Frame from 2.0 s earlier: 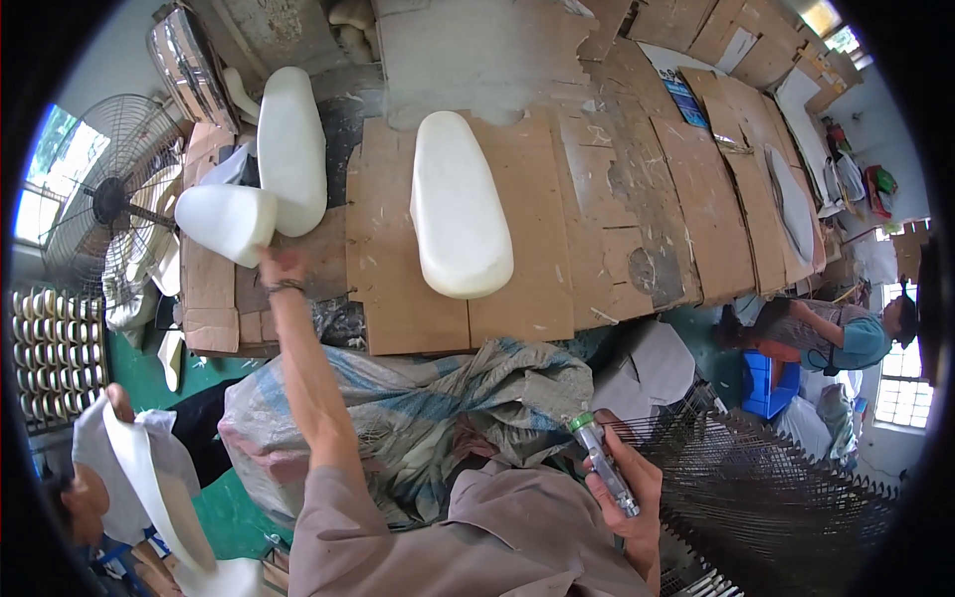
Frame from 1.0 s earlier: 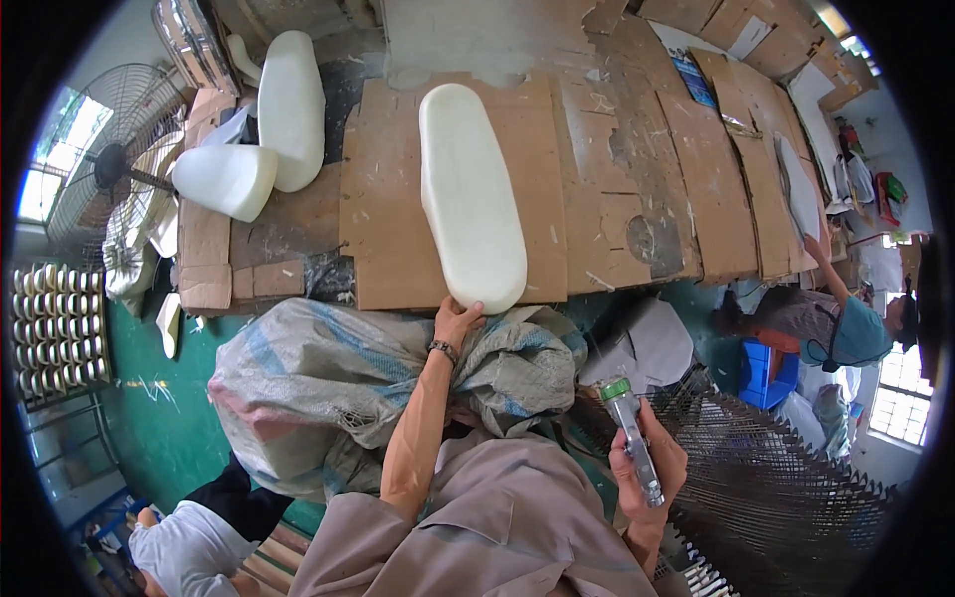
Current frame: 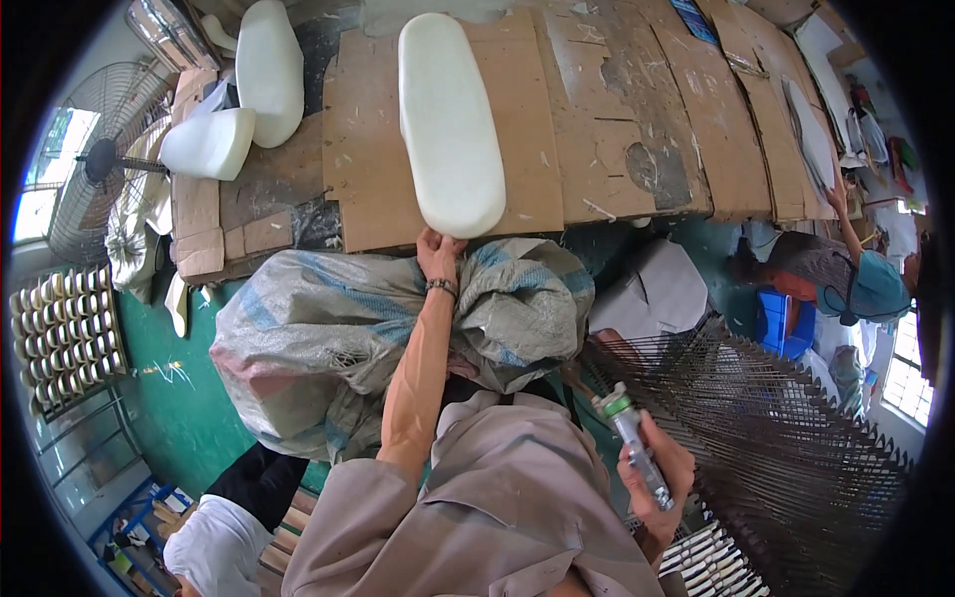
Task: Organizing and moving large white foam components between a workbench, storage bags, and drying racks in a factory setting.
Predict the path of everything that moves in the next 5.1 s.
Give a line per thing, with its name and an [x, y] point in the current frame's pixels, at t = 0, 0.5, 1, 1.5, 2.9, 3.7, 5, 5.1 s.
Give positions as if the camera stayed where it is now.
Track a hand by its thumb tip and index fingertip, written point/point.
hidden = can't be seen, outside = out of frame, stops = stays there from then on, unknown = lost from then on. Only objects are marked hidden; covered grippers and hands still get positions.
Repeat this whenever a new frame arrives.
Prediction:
metal spray gun with green collar: [636, 445] [636, 455] [661, 436] [636, 401] [542, 111] stops
large striped woven sack: [388, 340] [388, 340] [388, 340] [388, 340] [360, 356] [367, 332] stops
white foam seat cushion: [451, 127] [448, 107] [445, 108] [447, 109] [217, 107] stops
white foam seat cushion: hidden hidden hidden hidden hidden [319, 370] [349, 339] [348, 347]
left hand: [448, 230]/[434, 223] [435, 210]/[423, 204] [451, 236]/[432, 218] [454, 231]/[434, 221] [363, 265]/[357, 265] [255, 334]/[222, 332] [263, 347]/[248, 340] [267, 342]/[244, 334]
right hand: [621, 461]/[643, 414] [627, 469]/[647, 421] [641, 450]/[671, 403] [617, 422]/[642, 363] [430, 258]/[430, 239] [339, 308]/[293, 299] [377, 305]/[351, 282] [379, 314]/[349, 290]

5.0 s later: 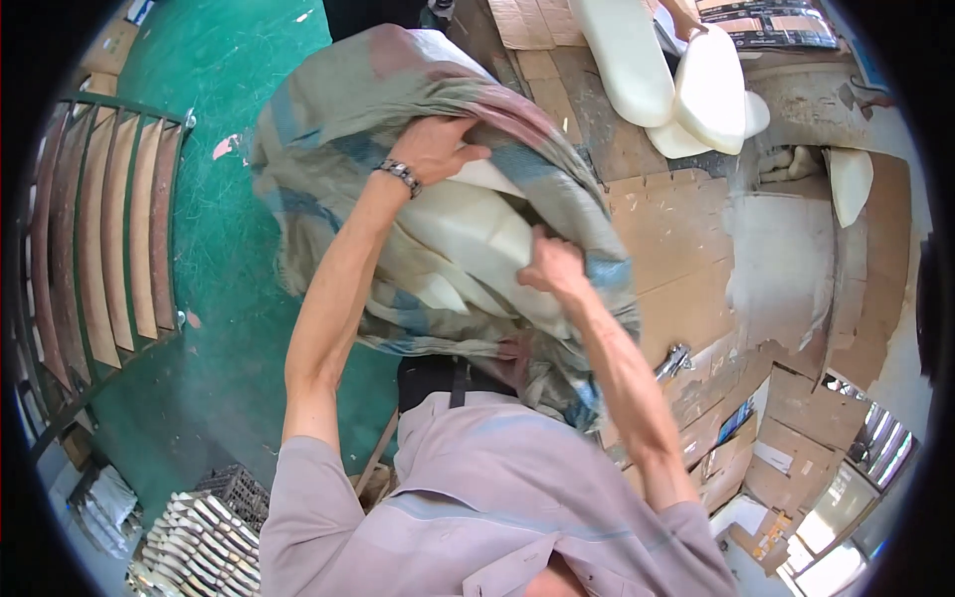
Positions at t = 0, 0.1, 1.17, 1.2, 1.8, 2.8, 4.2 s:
white foam seat cushion: [477, 243] [479, 253] [791, 369] [800, 374] [753, 345] [720, 290] hidden
cream foam seat cushion with side wings: hidden hidden [695, 393] [706, 391] [745, 292] [724, 235] [781, 316]
white foam seat cushion: hidden hidden [656, 240] [666, 237] [718, 276] [718, 276] [780, 278]
left hand: [483, 153]/[479, 121] [495, 162]/[499, 125] [614, 302]/[604, 249] [615, 299]/[609, 245] [682, 290]/[676, 291] [684, 205]/[662, 191] [572, 247]/[542, 172]
right hand: [525, 275]/[541, 239] [526, 286]/[541, 246] [775, 492]/[789, 443] [779, 497]/[792, 448] [708, 393]/[709, 384] [686, 330]/[682, 317] [698, 301]/[723, 293]

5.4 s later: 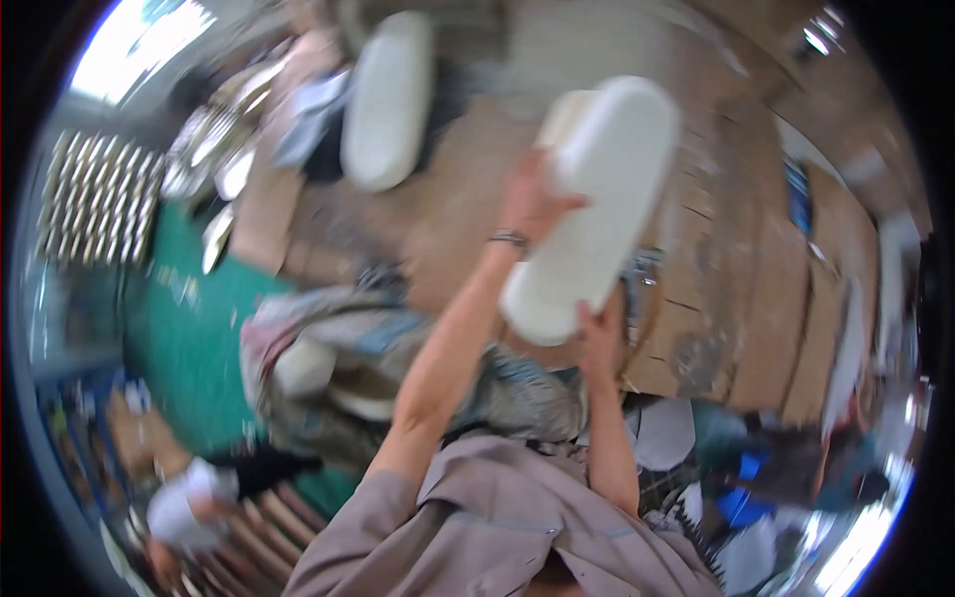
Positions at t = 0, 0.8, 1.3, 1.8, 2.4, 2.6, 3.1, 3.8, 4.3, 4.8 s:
metal spray gun with green collar: [639, 284] [639, 284] [639, 284] [639, 284] [639, 284] [639, 284] [639, 284] [639, 269] [671, 463] [592, 549]
white foam seat cushion: [594, 209] [531, 246] [243, 493] [243, 493] hidden hidden hidden hidden hidden hidden
white foam seat cushion: [304, 367] [304, 367] [301, 360] [256, 396] [602, 239] [591, 237] hidden hidden hidden hidden
white foam seat cushion: hidden [368, 393] [403, 405] [332, 476] [260, 383] [313, 328] [581, 200] [577, 220] [578, 240] [580, 246]
left hand: [583, 198]/[547, 156] [547, 275]/[529, 236] [391, 398]/[362, 383] [342, 487]/[324, 481] [116, 412]/[106, 368] [137, 324]/[140, 271] [594, 73]/[573, 60] [519, 328]/[466, 278] [524, 334]/[507, 296] [515, 331]/[513, 310]
right hand: [582, 304]/[595, 286] [601, 290]/[607, 281] [327, 357]/[306, 323] [303, 412]/[297, 272] [728, 87]/[677, 44] [634, 104]/[605, 80] [676, 141]/[675, 122] [629, 301]/[652, 280] [645, 477]/[658, 470] [566, 556]/[620, 536]

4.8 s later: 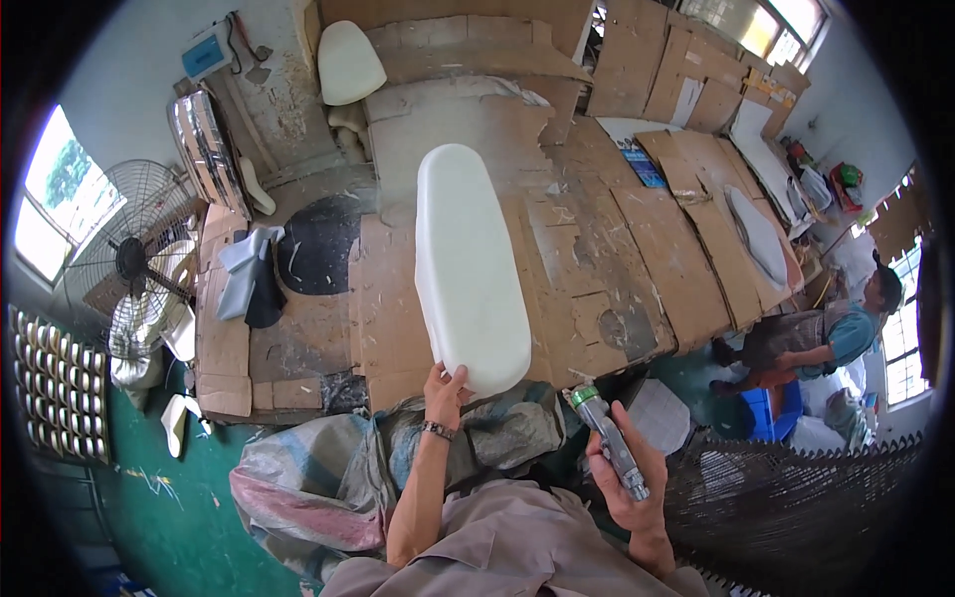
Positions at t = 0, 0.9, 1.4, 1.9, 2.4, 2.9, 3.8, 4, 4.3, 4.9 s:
metal spray gun with green collar: [607, 439] [620, 487] [629, 499] [640, 509] [656, 445] [602, 446] [626, 478] [618, 490] [629, 487] [646, 481]
white foam seat cushion: [472, 272] [474, 276] [474, 278] [474, 278] [454, 283] [231, 349] [253, 358] stops
left hand: [462, 366]/[454, 358] [439, 372]/[450, 368] [439, 361]/[445, 353] [436, 364]/[445, 353] [418, 372]/[419, 359] [260, 385]/[257, 379] [414, 394]/[416, 390] [426, 394]/[430, 389] [435, 384]/[443, 375] [432, 380]/[445, 371]
right hand: [594, 462]/[615, 408] [610, 500]/[629, 457] [616, 510]/[632, 472] [627, 530]/[640, 490] [646, 460]/[652, 426] [593, 462]/[603, 420] [605, 493]/[621, 454] [609, 500]/[622, 463] [615, 499]/[625, 462] [626, 493]/[642, 454]

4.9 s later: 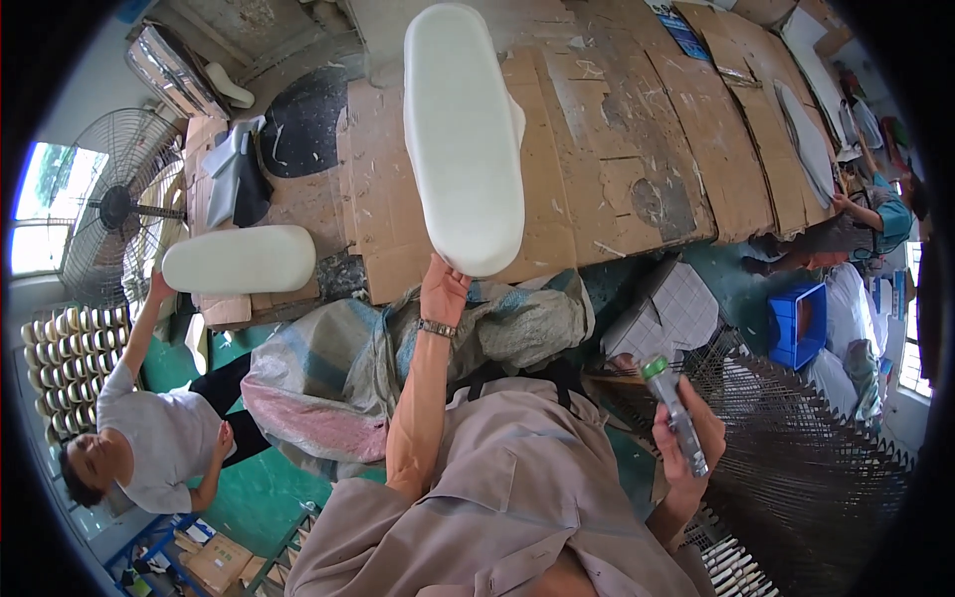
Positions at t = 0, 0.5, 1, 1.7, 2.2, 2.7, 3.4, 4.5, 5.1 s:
metal spray gun with green collar: [676, 415] [650, 405] [627, 366] [588, 326] [556, 295] [647, 364] [637, 416] [674, 289] [617, 303]
white foam seat cushion: hidden hidden [462, 123] [462, 123] [462, 123] [462, 123] [461, 128] [441, 98] [227, 217]
white foam seat cushion: [464, 140] [446, 137] [287, 149] [219, 246] [219, 246] hidden hidden hidden hidden
left hand: [433, 255]/[449, 243] [447, 250]/[444, 232] [324, 246]/[330, 231] [574, 391]/[605, 355] [582, 399]/[616, 374] [417, 256]/[422, 250] [425, 240]/[437, 230] [440, 229]/[441, 215] [269, 286]/[275, 269]
right hand: [649, 423]/[676, 377] [640, 421]/[654, 367] [615, 386]/[630, 336] [564, 351]/[584, 293] [568, 368]/[572, 326] [626, 383]/[660, 330] [629, 430]/[643, 382] [657, 300]/[684, 248] [613, 323]/[623, 268]

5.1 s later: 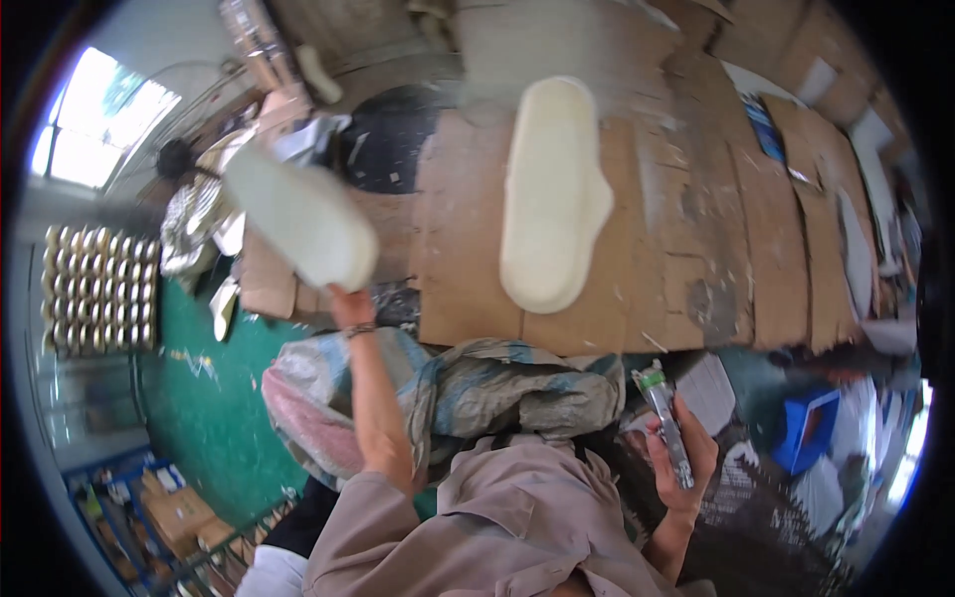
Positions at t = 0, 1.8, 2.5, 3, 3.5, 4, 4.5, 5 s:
metal spray gun with green collar: [666, 422] [677, 495] [663, 433] [691, 429] [694, 466] [664, 492] [664, 498] [700, 483]
cream foam seat cushion with side wings: [554, 194] [575, 215] [442, 181] [324, 234] [344, 247] [344, 247] [344, 247] hidden
white foam seat cushion: [303, 218] [272, 500] [272, 500] [272, 500] [272, 500] [272, 500] [272, 500] hidden
left hand: [320, 287]/[330, 271] [504, 293]/[514, 286] [412, 276]/[416, 263] [331, 282]/[339, 270] [453, 301]/[457, 298] [498, 313]/[498, 307] [511, 284]/[509, 274] [533, 268]/[535, 263]
right hand: [657, 438]/[680, 394] [665, 500]/[689, 465] [652, 445]/[678, 403] [668, 440]/[706, 404] [680, 468]/[709, 434] [656, 497]/[680, 462] [645, 513]/[672, 474] [684, 481]/[713, 451]

